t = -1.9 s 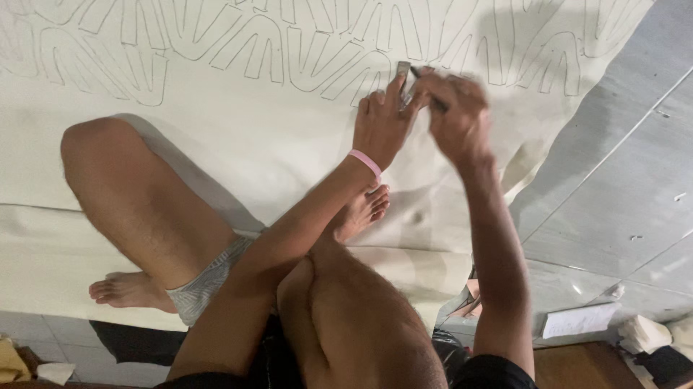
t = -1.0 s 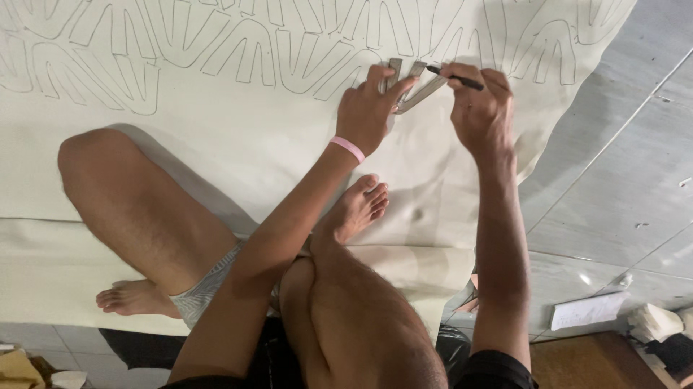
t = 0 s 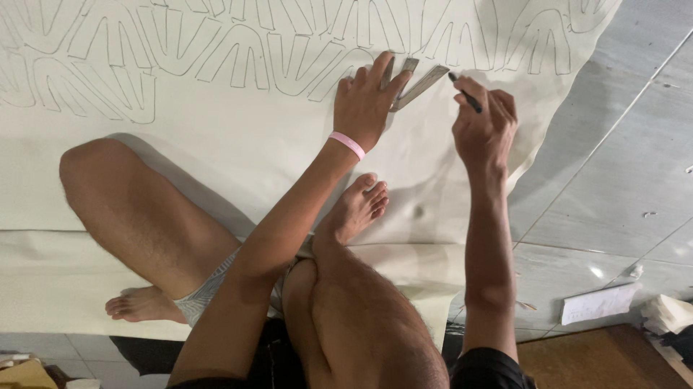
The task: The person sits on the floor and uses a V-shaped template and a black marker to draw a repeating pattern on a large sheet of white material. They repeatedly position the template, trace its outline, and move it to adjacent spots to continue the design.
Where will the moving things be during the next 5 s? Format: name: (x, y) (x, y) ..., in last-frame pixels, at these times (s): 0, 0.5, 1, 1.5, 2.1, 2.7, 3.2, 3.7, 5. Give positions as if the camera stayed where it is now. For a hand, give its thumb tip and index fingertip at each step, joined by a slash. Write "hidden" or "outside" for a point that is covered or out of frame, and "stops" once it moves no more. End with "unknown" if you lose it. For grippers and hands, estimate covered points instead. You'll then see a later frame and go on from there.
V-shaped three-pronged template: (403, 86) (401, 88) (400, 86) (435, 118) (450, 96) (449, 97) (451, 96) (439, 91) (452, 95)
black marker: (466, 93) (395, 144) (434, 126) (471, 163) (472, 124) (469, 128) (467, 130) (517, 122) (461, 151)
left hand: (384, 101)/(407, 72) (387, 100)/(401, 81) (385, 96)/(402, 80) (433, 158)/(425, 137) (410, 122)/(412, 113) (411, 122)/(414, 112) (416, 108)/(430, 97) (406, 107)/(448, 98) (430, 108)/(450, 102)
right hand: (464, 91)/(463, 85) (384, 143)/(386, 134) (433, 127)/(429, 121) (470, 151)/(470, 149) (458, 123)/(470, 111) (456, 126)/(468, 113) (454, 125)/(467, 114) (512, 114)/(509, 104) (461, 151)/(457, 142)

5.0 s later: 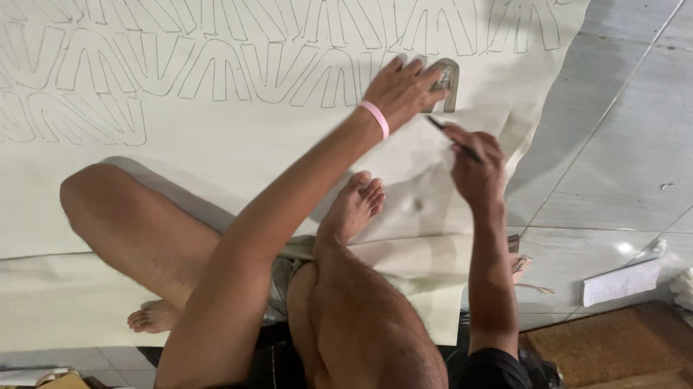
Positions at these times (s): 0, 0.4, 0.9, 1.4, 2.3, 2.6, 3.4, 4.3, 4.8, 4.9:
V-shaped three-pronged template: (442, 82) (447, 86) (449, 86) (446, 86) (445, 82) (444, 82) (446, 70) (416, 74) (457, 99) (467, 96)
black marker: (454, 139) (439, 137) (447, 135) (450, 138) (475, 135) (487, 122) (464, 96) (512, 164) (495, 132) (496, 123)
left hand: (420, 98)/(440, 90) (422, 89)/(433, 99) (427, 87)/(436, 91) (423, 88)/(434, 88) (414, 97)/(424, 93) (416, 103)/(436, 85) (427, 91)/(443, 81) (417, 66)/(415, 42) (437, 137)/(430, 109) (431, 125)/(434, 99)
right hand: (454, 139)/(448, 130) (439, 137)/(433, 127) (445, 133)/(442, 123) (448, 137)/(445, 130) (474, 131)/(469, 126) (488, 115)/(481, 109) (452, 97)/(449, 88) (510, 158)/(501, 152) (478, 134)/(497, 125) (460, 134)/(500, 112)

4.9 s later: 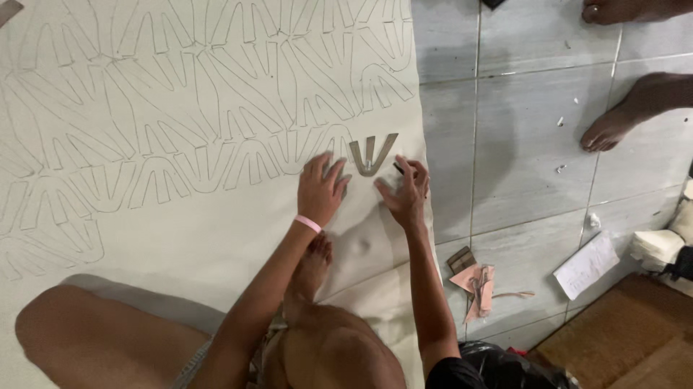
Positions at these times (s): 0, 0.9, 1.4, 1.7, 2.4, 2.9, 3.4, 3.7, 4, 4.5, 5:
V-shaped three-pronged template: (370, 156) (374, 146) (372, 142) (370, 138) (361, 138) (365, 138) (367, 143) (370, 142) (369, 142) (369, 144) (370, 148)
black marker: (400, 169) (400, 154) (398, 151) (435, 139) (360, 129) (376, 158) (386, 127) (394, 141) (406, 132) (419, 127) (378, 185)
left hand: (351, 185)/(345, 165) (355, 177)/(356, 152) (363, 167)/(355, 148) (365, 159)/(365, 143) (374, 162)/(374, 143) (361, 164)/(364, 140) (359, 164)/(365, 141) (356, 164)/(368, 142) (355, 166)/(367, 142) (356, 165)/(367, 144) (360, 159)/(367, 148)
right hand: (377, 185)/(398, 160) (377, 168)/(395, 138) (376, 168)/(394, 138) (428, 127)/(424, 121) (359, 135)/(354, 137) (370, 155)/(367, 153) (386, 127)/(381, 132) (392, 143)/(382, 136) (402, 130)/(400, 136) (418, 125)/(414, 127) (373, 188)/(373, 181)

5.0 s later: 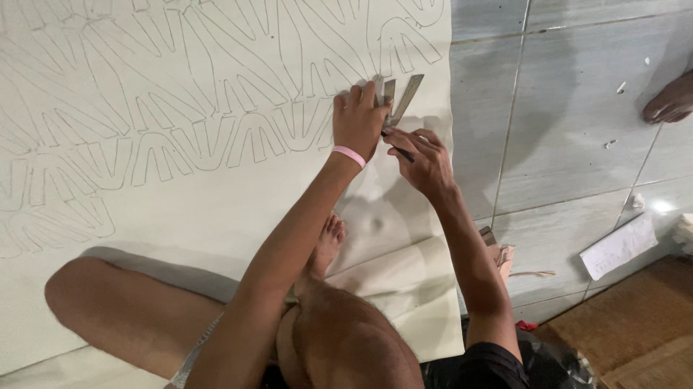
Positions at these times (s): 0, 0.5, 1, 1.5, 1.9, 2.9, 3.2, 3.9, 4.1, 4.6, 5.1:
V-shaped three-pronged template: (391, 104) (377, 104) (418, 113) (424, 109) (431, 105) (430, 105) (431, 106) (418, 98) (419, 97) (420, 96) (423, 106)
black marker: (398, 147) (450, 133) (441, 136) (445, 133) (444, 138) (444, 139) (445, 136) (416, 124) (414, 122) (458, 136) (411, 153)
left hand: (379, 117)/(387, 104) (365, 110)/(358, 104) (376, 134)/(378, 118) (394, 147)/(392, 134) (398, 138)/(399, 125) (390, 134)/(401, 126) (394, 133)/(401, 125) (396, 128)/(417, 109) (397, 131)/(418, 115) (408, 126)/(425, 105) (390, 127)/(412, 112)
right hand: (392, 150)/(393, 142) (447, 134)/(446, 124) (421, 141)/(440, 130) (434, 128)/(443, 125) (435, 131)/(445, 125) (437, 132)/(446, 127) (437, 130)/(445, 127) (420, 129)/(408, 136) (419, 130)/(410, 135) (457, 136)/(454, 127) (412, 155)/(407, 147)

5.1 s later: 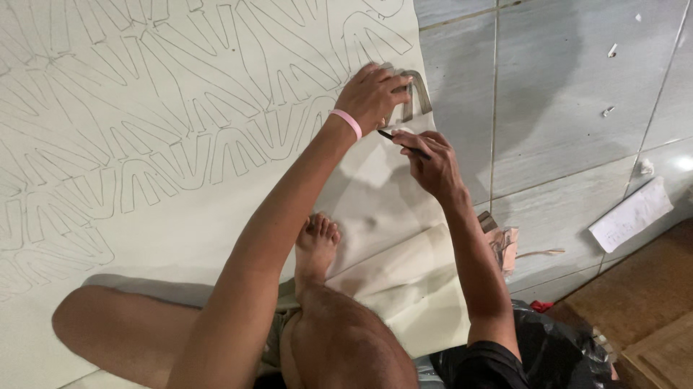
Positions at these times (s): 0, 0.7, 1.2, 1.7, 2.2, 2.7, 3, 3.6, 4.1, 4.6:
V-shaped three-pronged template: (409, 95) (405, 104) (406, 100) (407, 97) (408, 94) (402, 90) (369, 104) (374, 127) stops
black marker: (404, 145) (423, 128) (428, 141) (437, 135) (442, 96) (459, 115) (435, 108) outside outside outside
left hand: (382, 119)/(403, 101) (377, 128)/(405, 100) (386, 111)/(394, 109) (385, 111)/(395, 112) (388, 110)/(397, 107) (396, 108)/(397, 103) (353, 116)/(362, 105) (21, 161)/outside (43, 164)/outside (45, 156)/(13, 147)
right hand: (405, 146)/(399, 139) (417, 129)/(416, 120) (427, 137)/(420, 133) (435, 131)/(428, 127) (443, 92)/(434, 88) (462, 117)/(450, 113) (438, 107)/(429, 102) (89, 21)/outside outside outside

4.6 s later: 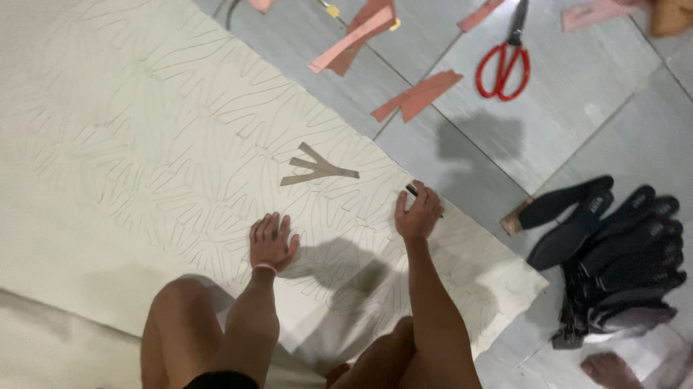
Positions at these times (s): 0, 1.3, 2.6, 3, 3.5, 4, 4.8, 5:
V-shaped three-pronged template: outside outside outside outside (435, 375) (412, 346) (307, 280) (300, 284)
black marker: (421, 199) (424, 293) (461, 333) (480, 388) hidden hidden outside outside
left hand: (296, 238)/(287, 217) (305, 255)/(295, 231) (303, 266)/(295, 244) (299, 260)/(290, 237) (285, 300)/(280, 278) (284, 281)/(276, 259) (318, 299)/(308, 265) (314, 298)/(307, 268)
right hand: (404, 194)/(418, 182) (404, 288)/(408, 274) (447, 324)/(460, 310) (451, 353)/(471, 353) (442, 352)/(451, 349) (424, 367)/(410, 350) (374, 384)/(387, 377) (384, 388)/(400, 383)

